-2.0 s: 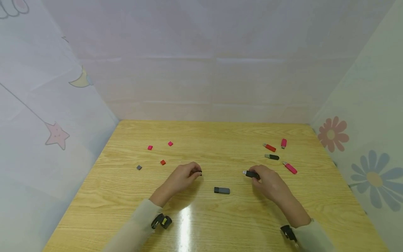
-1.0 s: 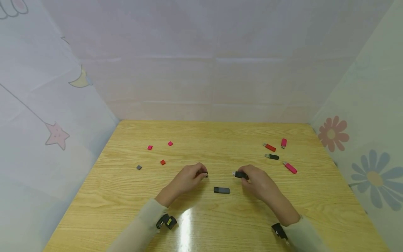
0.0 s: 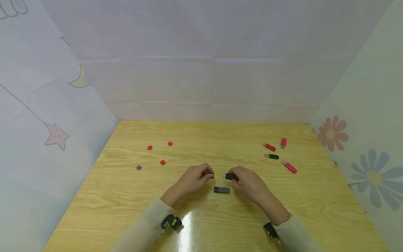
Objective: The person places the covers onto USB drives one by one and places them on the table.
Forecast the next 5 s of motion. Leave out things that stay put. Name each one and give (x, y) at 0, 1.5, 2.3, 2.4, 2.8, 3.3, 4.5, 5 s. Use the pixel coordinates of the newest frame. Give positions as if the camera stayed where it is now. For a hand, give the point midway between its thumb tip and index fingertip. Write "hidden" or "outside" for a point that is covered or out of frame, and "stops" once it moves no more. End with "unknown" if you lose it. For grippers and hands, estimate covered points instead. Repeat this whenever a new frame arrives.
black USB drive: (230, 176) (226, 177) (225, 178) (225, 178) (224, 177) (222, 175) stops
right hand: (235, 179) (231, 180) (230, 180) (229, 180) (228, 179) (227, 177) stops

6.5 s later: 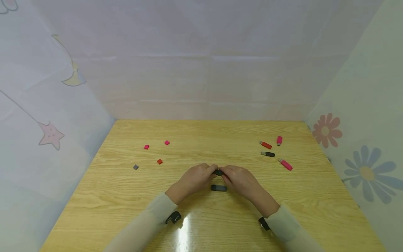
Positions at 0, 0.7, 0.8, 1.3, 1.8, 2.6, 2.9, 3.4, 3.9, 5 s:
left hand: (221, 175) (220, 175) (220, 175) (220, 177) (220, 178) (218, 178) (218, 179) (218, 179) (218, 179) (209, 174)
right hand: (225, 174) (225, 175) (225, 176) (227, 177) (227, 180) (227, 180) (227, 180) (227, 181) (227, 180) (236, 171)

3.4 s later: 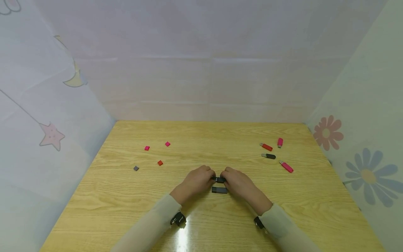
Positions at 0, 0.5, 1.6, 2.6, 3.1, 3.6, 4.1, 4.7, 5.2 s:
left hand: (219, 181) (218, 181) (209, 176) (189, 175) (183, 175) (176, 175) (166, 174) (157, 173) (150, 171)
right hand: (228, 182) (227, 182) (237, 173) (251, 171) (258, 170) (262, 168) (266, 166) (270, 161) (271, 159)

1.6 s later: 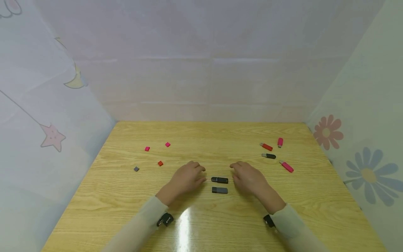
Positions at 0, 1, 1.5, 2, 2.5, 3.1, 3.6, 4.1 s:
left hand: (209, 176) (189, 175) (183, 175) (176, 175) (167, 174) (157, 173) (151, 172) (145, 170)
right hand: (237, 173) (251, 171) (258, 169) (262, 168) (266, 166) (270, 161) (271, 158) (273, 157)

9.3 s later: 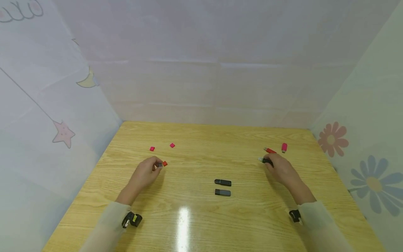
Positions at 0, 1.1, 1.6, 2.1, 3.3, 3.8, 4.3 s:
dark USB drive with rounded end: (267, 160) (257, 166) (253, 167) (250, 169) (241, 170) (237, 171) (233, 171)
gray USB cap: (160, 165) (176, 165) (184, 165) (189, 166) (201, 166) (206, 168) (208, 169)
left hand: (166, 167) (181, 167) (189, 166) (194, 167) (208, 169) (211, 170) (214, 172)
right hand: (269, 163) (261, 167) (257, 169) (254, 170) (244, 172) (241, 172) (237, 173)

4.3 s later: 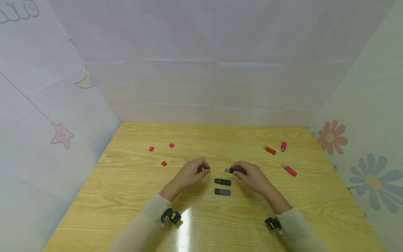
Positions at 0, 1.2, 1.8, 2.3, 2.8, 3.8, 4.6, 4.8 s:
dark USB drive with rounded end: (232, 170) (227, 173) (225, 173) stops
gray USB cap: (208, 169) (214, 173) (216, 173) (217, 173) (218, 173) stops
left hand: (214, 171) (220, 174) (221, 174) (222, 174) (223, 174) stops
right hand: (237, 172) (230, 174) (229, 174) (229, 175) (228, 175) (227, 174) stops

